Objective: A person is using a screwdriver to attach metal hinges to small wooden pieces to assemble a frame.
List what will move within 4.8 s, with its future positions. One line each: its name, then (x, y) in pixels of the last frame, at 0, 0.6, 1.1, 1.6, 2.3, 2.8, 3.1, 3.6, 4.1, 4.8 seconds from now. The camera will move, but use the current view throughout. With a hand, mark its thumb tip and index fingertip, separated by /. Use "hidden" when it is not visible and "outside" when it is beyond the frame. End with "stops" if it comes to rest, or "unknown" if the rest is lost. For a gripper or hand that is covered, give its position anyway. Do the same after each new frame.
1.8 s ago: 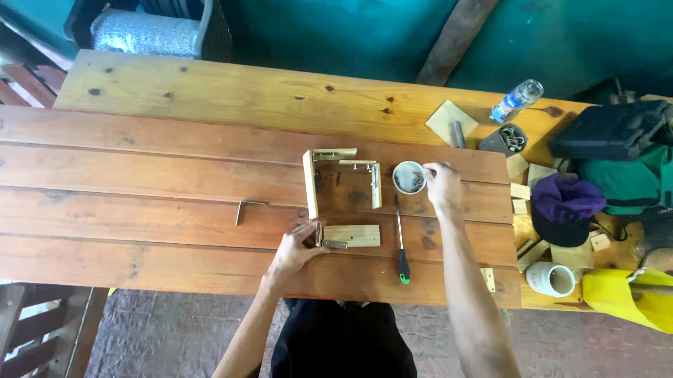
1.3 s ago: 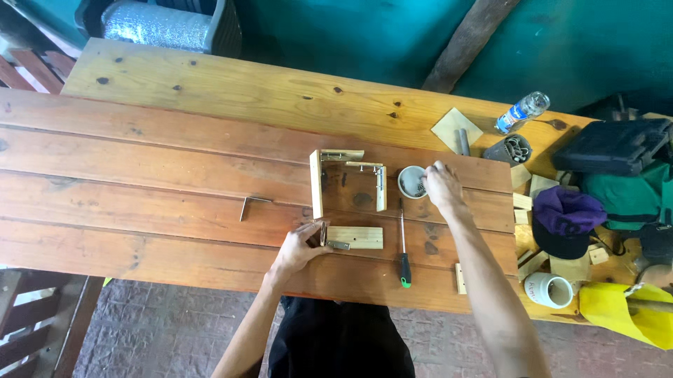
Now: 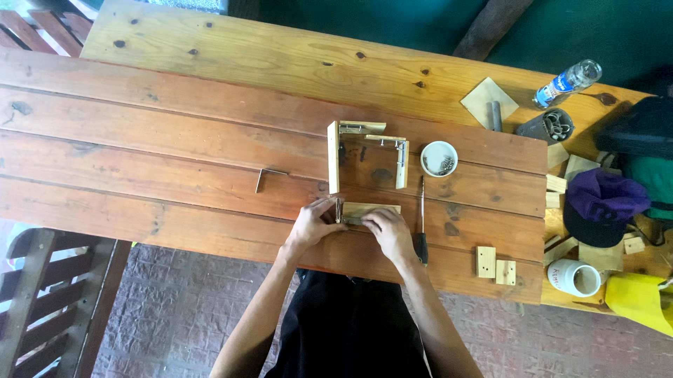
small wooden corner piece with metal bracket: (361, 212) (360, 212) (362, 212) (359, 212) (360, 213) (365, 217) (372, 224) (380, 223) (367, 218) (356, 209)
screwdriver with black and green handle: (423, 231) (423, 231) (423, 231) (423, 231) (423, 231) (423, 231) (420, 236) (433, 246) (407, 264) (396, 253)
left hand: (348, 229)/(342, 199) (348, 227)/(341, 195) (351, 227)/(342, 195) (349, 228)/(342, 195) (350, 228)/(343, 196) (350, 225)/(346, 193) (356, 212)/(365, 194) (373, 222)/(347, 202) (377, 230)/(349, 209) (351, 232)/(344, 199)
right hand: (363, 222)/(363, 219) (355, 228)/(363, 214) (355, 228)/(360, 217) (359, 221)/(367, 219) (361, 222)/(369, 221) (373, 237)/(387, 224) (406, 259)/(428, 244) (440, 270)/(437, 254) (414, 279)/(415, 273) (405, 267)/(405, 258)

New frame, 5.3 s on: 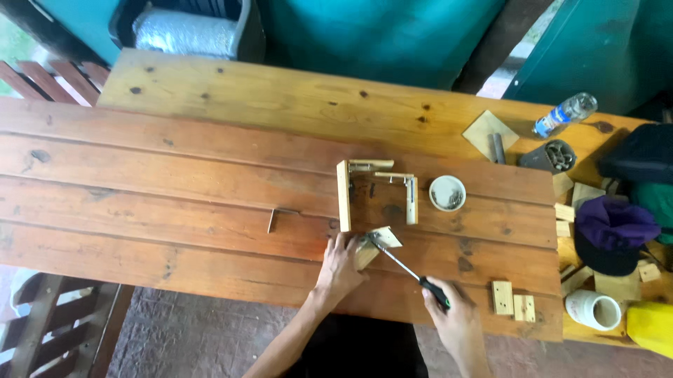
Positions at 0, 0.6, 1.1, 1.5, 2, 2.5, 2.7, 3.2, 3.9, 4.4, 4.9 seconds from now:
small wooden corner piece with metal bracket: (372, 246) (382, 243) (384, 250) (383, 247) (384, 247) (387, 252) (384, 255) (381, 255) (388, 254) (388, 250) (388, 244)
screwdriver with black and green handle: (417, 278) (404, 288) (392, 286) (394, 281) (408, 280) (415, 279) (415, 273) (415, 280) (409, 294) (414, 288) (415, 290)
left hand: (359, 273)/(359, 234) (370, 278)/(376, 242) (370, 257)/(370, 244) (364, 247)/(363, 243) (382, 255)/(368, 236) (389, 253)/(372, 242) (384, 251)/(375, 252) (369, 255)/(381, 242) (365, 249)/(372, 232) (367, 247)/(372, 241) (365, 242)/(368, 230)
right hand: (425, 294)/(428, 279) (410, 312)/(411, 290) (392, 301)/(386, 294) (389, 289)/(391, 277) (408, 291)/(409, 276) (414, 292)/(413, 274) (418, 289)/(418, 269) (419, 294)/(419, 277) (409, 308)/(410, 291) (416, 305)/(417, 286) (418, 305)/(416, 287)

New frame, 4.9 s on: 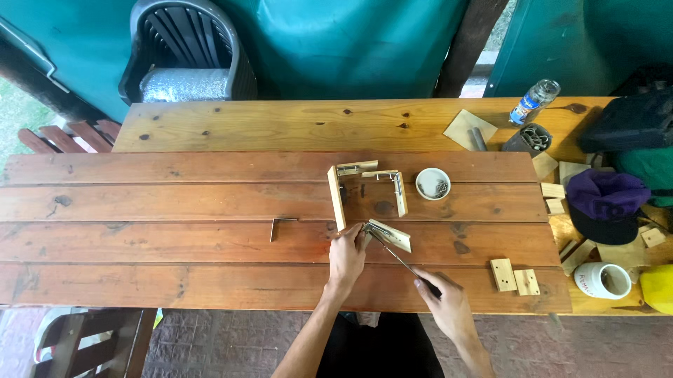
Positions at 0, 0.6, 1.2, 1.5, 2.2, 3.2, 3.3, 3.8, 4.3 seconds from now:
small wooden corner piece with metal bracket: (382, 233) (382, 244) (382, 247) stops
screwdriver with black and green handle: (412, 271) (407, 276) (405, 282) (400, 280) (401, 282) (403, 284) (403, 284) (397, 289) (399, 291)
right hand: (416, 284)/(413, 268) (411, 292)/(406, 274) (412, 288)/(404, 280) (405, 296)/(400, 280) (408, 287)/(403, 281) (401, 298)/(404, 286) (405, 294)/(404, 284) (405, 294)/(396, 293) (397, 300)/(400, 291)

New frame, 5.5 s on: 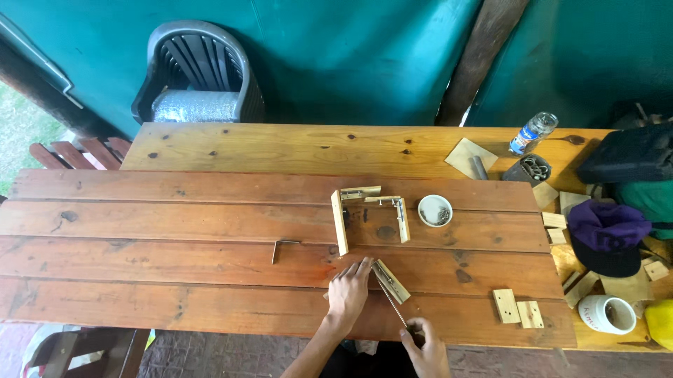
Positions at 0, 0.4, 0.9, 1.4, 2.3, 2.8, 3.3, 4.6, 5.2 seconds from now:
right hand: (401, 331)/(410, 321) (400, 331)/(403, 318) (408, 323)/(405, 317) (405, 325)/(403, 321) (405, 323)/(402, 318) (398, 328)/(403, 319) (405, 322)/(401, 319) (404, 321)/(395, 316) (397, 324)/(399, 313)

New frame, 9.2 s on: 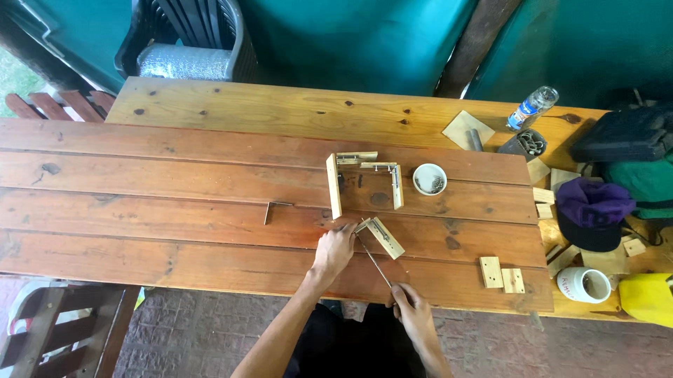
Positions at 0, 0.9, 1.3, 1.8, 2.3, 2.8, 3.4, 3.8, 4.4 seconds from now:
right hand: (394, 288)/(386, 286) (382, 292)/(385, 283) (384, 289)/(377, 292) (390, 285)/(387, 290) (386, 288)/(387, 291) (383, 292)/(387, 295) (382, 291)/(381, 287) (381, 288)/(380, 283) (386, 282)/(378, 287)

